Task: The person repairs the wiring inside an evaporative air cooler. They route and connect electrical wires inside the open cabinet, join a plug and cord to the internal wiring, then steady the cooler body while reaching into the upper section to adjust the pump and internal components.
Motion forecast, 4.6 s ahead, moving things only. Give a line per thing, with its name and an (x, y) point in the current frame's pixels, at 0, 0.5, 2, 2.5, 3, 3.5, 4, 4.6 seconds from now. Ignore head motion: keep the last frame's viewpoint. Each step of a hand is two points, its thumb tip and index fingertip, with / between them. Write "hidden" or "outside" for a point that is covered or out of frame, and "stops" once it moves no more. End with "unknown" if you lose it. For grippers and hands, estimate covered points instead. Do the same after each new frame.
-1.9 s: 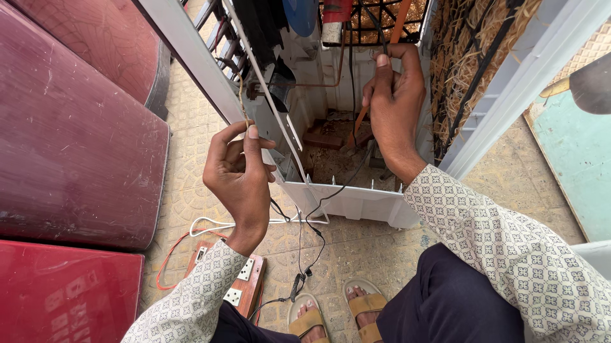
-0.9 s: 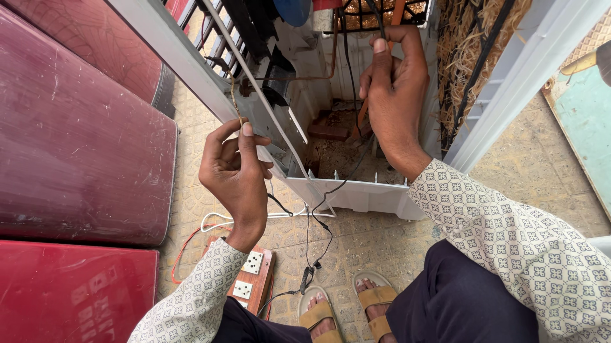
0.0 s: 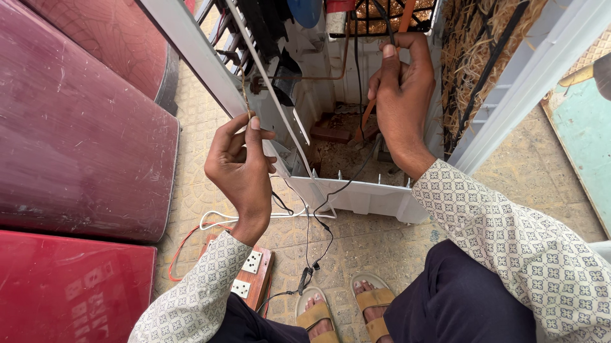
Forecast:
thin yellow wire: (244, 91) (249, 89) (238, 87) (239, 88) (239, 87) (245, 84) (254, 84) (293, 64)
left hand: (256, 121)/(255, 116) (256, 120)/(255, 112) (249, 120)/(246, 111) (248, 119)/(247, 111) (249, 120)/(248, 112) (249, 121)/(250, 110) (258, 104)/(263, 99) (303, 81)/(300, 82)
right hand: (387, 48)/(384, 51) (385, 48)/(382, 49) (389, 45)/(384, 44) (387, 48)/(384, 47) (388, 45)/(384, 45) (386, 48)/(383, 47) (385, 48)/(382, 51) (413, 42)/(414, 43)

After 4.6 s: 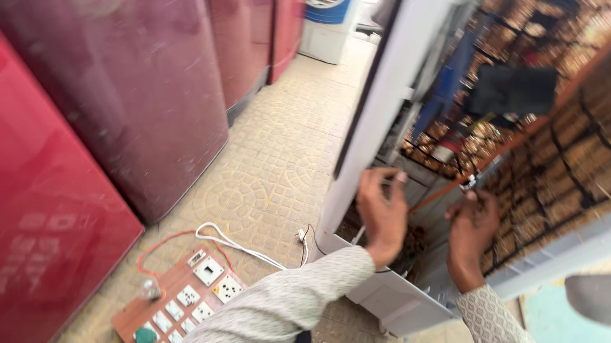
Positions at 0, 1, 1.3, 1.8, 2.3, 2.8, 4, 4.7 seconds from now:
thin yellow wire: (400, 160) (387, 159) (382, 154) (382, 144) (391, 145) (386, 148) (384, 153) (380, 150)
left hand: (401, 174)/(397, 174) (391, 171)/(390, 170) (384, 173)/(384, 169) (388, 169)/(387, 167) (397, 169)/(394, 162) (391, 170)/(389, 167) (384, 172)/(385, 165) (380, 171)/(380, 164)
right hand: (470, 191)/(469, 191) (465, 192)/(463, 192) (462, 190)/(457, 190) (456, 189)/(452, 189) stops

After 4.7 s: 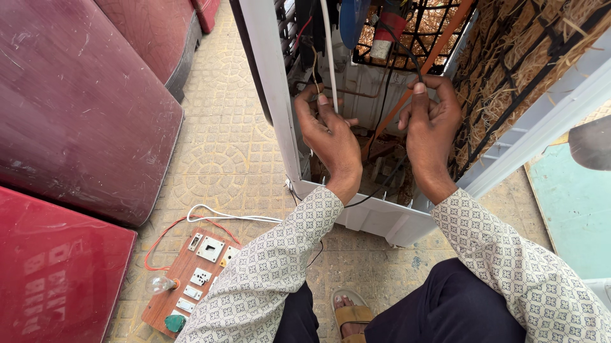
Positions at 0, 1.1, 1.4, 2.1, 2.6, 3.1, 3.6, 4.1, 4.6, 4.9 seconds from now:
black wire: (414, 59) (417, 57) (420, 57) (419, 57) (441, 43) (436, 45) (436, 43) (448, 39) (447, 36) (436, 40)
right hand: (418, 83)/(410, 89) (422, 79)/(417, 80) (424, 80)/(421, 77) (424, 79)/(420, 78) (442, 71)/(442, 68) (437, 69)/(436, 67) (437, 69)/(436, 66) (448, 68)/(443, 72) (450, 61)/(437, 72) (441, 62)/(431, 71)

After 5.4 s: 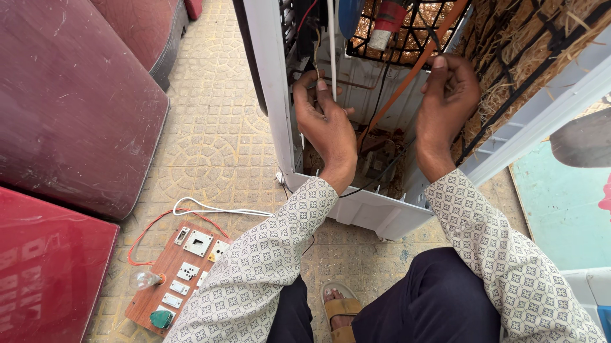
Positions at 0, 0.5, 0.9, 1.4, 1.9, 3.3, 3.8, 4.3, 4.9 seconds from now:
thin yellow wire: (316, 54) (322, 56) (317, 55) (316, 54) (316, 54) (296, 83) (304, 85) (301, 83) (293, 74)
black wire: (434, 35) (437, 35) (438, 33) (435, 36) (429, 35) (410, 57) (421, 57) (420, 57) (415, 60)
left hand: (321, 83)/(322, 72) (327, 82)/(326, 70) (324, 83)/(322, 71) (323, 82)/(323, 71) (323, 82)/(322, 71) (307, 107)/(307, 102) (307, 116)/(307, 110) (302, 114)/(301, 107) (297, 108)/(296, 101)
right hand: (439, 58)/(430, 66) (443, 57)/(436, 66) (442, 59)/(434, 68) (439, 58)/(429, 65) (434, 57)/(426, 66) (417, 79)/(405, 86) (424, 80)/(413, 89) (424, 83)/(416, 92) (419, 87)/(406, 94)

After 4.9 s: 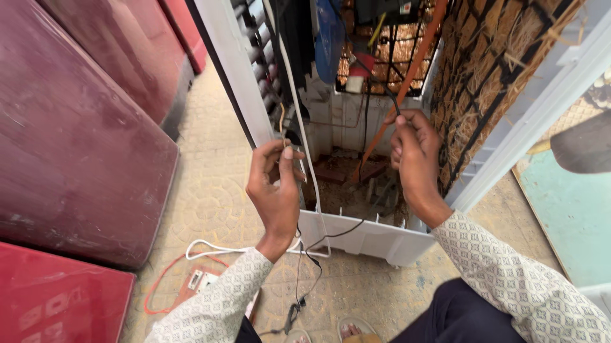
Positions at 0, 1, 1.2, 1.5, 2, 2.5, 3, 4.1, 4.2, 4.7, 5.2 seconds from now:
thin yellow wire: (282, 122) (282, 122) (283, 122) (283, 121) (282, 120) (288, 115) (291, 106) (318, 96) (318, 95) (312, 94) (309, 91)
black wire: (392, 96) (383, 99) (384, 100) (391, 96) (396, 95) (398, 91) (392, 91) (398, 86) stops
left hand: (288, 152)/(287, 145) (291, 150)/(291, 143) (293, 149)/(292, 142) (292, 149)/(291, 142) (293, 148)/(289, 138) (299, 143)/(295, 135) (301, 133)/(296, 119) (325, 115)/(322, 106) (325, 116)/(322, 106) (318, 114)/(316, 103) (315, 112)/(314, 100)
right hand: (400, 119)/(390, 127) (391, 122)/(378, 127) (391, 121)/(378, 125) (397, 119)/(384, 121) (399, 115)/(386, 119) (401, 113)/(391, 116) (397, 112)/(387, 116) (405, 111)/(396, 117) stops

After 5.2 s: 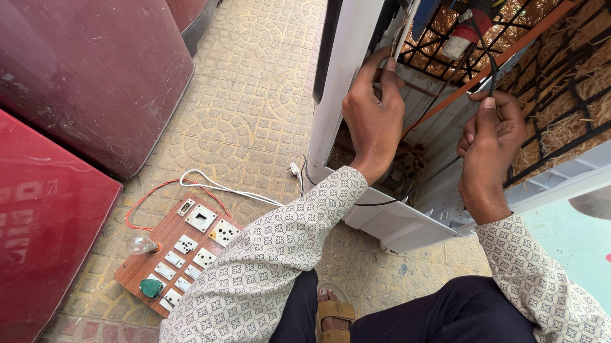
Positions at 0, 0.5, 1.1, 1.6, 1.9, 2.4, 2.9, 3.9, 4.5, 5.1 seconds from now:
thin yellow wire: (394, 40) (396, 41) (391, 46) (383, 56) (377, 64) (405, 64) (432, 61) (440, 60) stops
black wire: (494, 65) (493, 65) (502, 65) (514, 69) (502, 69) (501, 66) (510, 56) (498, 55) (496, 60) (496, 67)
left hand: (392, 67)/(393, 52) (394, 67)/(392, 50) (391, 72)/(388, 55) (385, 86)/(379, 68) (371, 101)/(369, 83) (408, 106)/(404, 89) (419, 94)/(422, 75) (429, 90)/(431, 71) stops
right hand: (489, 96)/(474, 103) (489, 97)/(473, 103) (495, 96)/(479, 100) (505, 97)/(487, 99) (493, 98)/(478, 97) (492, 94)/(477, 94) (498, 84)/(482, 85) (490, 81)/(476, 82) stops

